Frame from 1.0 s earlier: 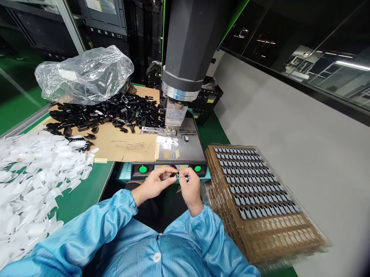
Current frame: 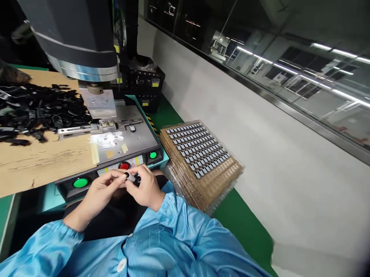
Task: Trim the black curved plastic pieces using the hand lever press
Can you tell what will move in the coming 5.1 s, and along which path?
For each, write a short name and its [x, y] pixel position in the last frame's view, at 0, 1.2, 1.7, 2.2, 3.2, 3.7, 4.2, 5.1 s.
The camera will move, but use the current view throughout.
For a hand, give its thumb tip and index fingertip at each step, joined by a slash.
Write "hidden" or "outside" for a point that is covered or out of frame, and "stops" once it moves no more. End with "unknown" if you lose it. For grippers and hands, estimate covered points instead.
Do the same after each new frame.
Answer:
black curved plastic piece with white insert: [138, 179] [234, 159] [231, 161] [232, 160] [232, 157] [232, 157] hidden hidden
black curved plastic piece with white insert: [129, 177] hidden hidden hidden [230, 158] [230, 158] hidden hidden
left hand: [125, 177]/[124, 179] [131, 205]/[129, 202] [123, 211]/[123, 207] [126, 212]/[125, 207] [112, 146]/[119, 143] [103, 133]/[111, 129] [108, 127]/[114, 121] [72, 142]/[61, 132]
right hand: [127, 182]/[128, 172] [232, 159]/[236, 159] [228, 161]/[232, 162] unknown

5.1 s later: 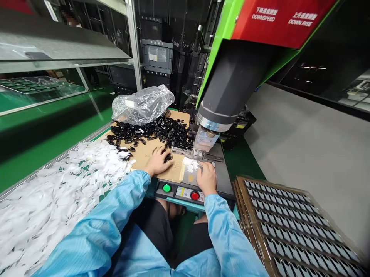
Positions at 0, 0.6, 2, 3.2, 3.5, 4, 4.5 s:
black curved plastic piece with white insert: hidden [166, 161] [195, 155] hidden hidden hidden hidden
black curved plastic piece with white insert: hidden [173, 161] [200, 156] hidden hidden hidden hidden
left hand: [172, 160]/[170, 151] [168, 166]/[167, 162] [197, 157]/[196, 155] [165, 188]/[175, 173] [164, 188]/[175, 173] [173, 182]/[176, 170] unknown
right hand: [200, 169]/[199, 164] [177, 163]/[175, 159] [202, 159]/[200, 152] [227, 201]/[224, 187] [226, 201]/[224, 187] [223, 192]/[222, 182] [202, 159]/[207, 153]

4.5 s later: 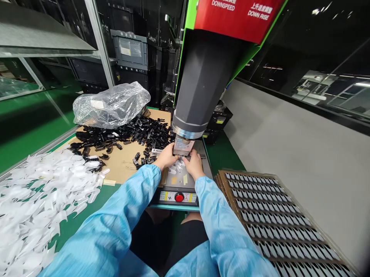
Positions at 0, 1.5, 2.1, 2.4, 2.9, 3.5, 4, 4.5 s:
black curved plastic piece with white insert: hidden [183, 208] [182, 213] [185, 215] [190, 224] outside outside hidden
black curved plastic piece with white insert: hidden [191, 210] [194, 216] [197, 218] [198, 224] outside outside hidden
right hand: [185, 158]/[189, 150] [186, 203]/[190, 194] [193, 206]/[192, 196] [190, 212]/[192, 199] [188, 219]/[191, 206] [291, 270]/[289, 256] outside outside

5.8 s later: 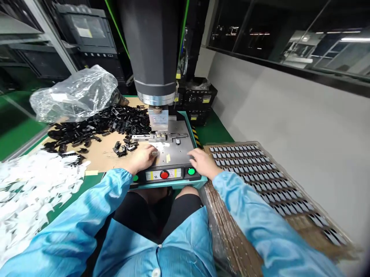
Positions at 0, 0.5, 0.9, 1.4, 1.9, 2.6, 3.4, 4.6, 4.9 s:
black curved plastic piece with white insert: hidden hidden hidden hidden [128, 146] [134, 155] [137, 154] hidden hidden
black curved plastic piece with white insert: hidden hidden hidden hidden [134, 143] [143, 150] [164, 136] hidden hidden
left hand: [156, 154]/[158, 153] [152, 149]/[156, 148] [157, 137]/[161, 137] [161, 140]/[164, 134] [128, 150]/[127, 148] [130, 156]/[139, 155] [134, 156]/[140, 154] [138, 176]/[148, 158] [137, 175]/[148, 158]
right hand: [191, 159]/[187, 154] [162, 149]/[160, 149] [171, 138]/[168, 134] [165, 140]/[163, 132] [142, 149]/[135, 141] [147, 153]/[144, 151] [164, 140]/[164, 131] [194, 168]/[187, 158] [194, 167]/[187, 157]

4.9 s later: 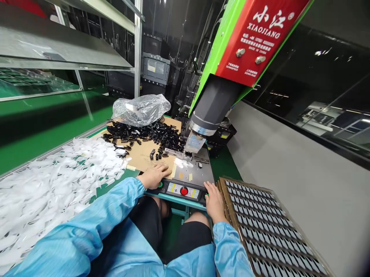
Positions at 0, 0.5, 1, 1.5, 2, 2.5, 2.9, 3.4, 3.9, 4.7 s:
black curved plastic piece with white insert: hidden hidden hidden hidden [181, 154] [187, 152] [187, 167] [188, 184] [189, 184] [187, 187]
black curved plastic piece with white insert: hidden hidden hidden hidden [195, 159] [194, 155] [196, 169] [192, 188] [193, 188] [196, 189]
left hand: [159, 184]/[172, 172] [161, 183]/[172, 173] [163, 183]/[173, 170] [173, 171]/[175, 163] [184, 158]/[184, 150] [191, 156]/[193, 153] [191, 170]/[188, 166] [189, 185]/[187, 183] [190, 187]/[188, 184] [186, 185]/[190, 184]
right hand: [209, 196]/[204, 183] [212, 195]/[205, 182] [207, 192]/[206, 180] [207, 189]/[206, 182] [195, 162]/[199, 156] [192, 155]/[193, 156] [194, 171]/[195, 168] [190, 190]/[192, 184] [191, 191]/[193, 185] [198, 189]/[197, 183]

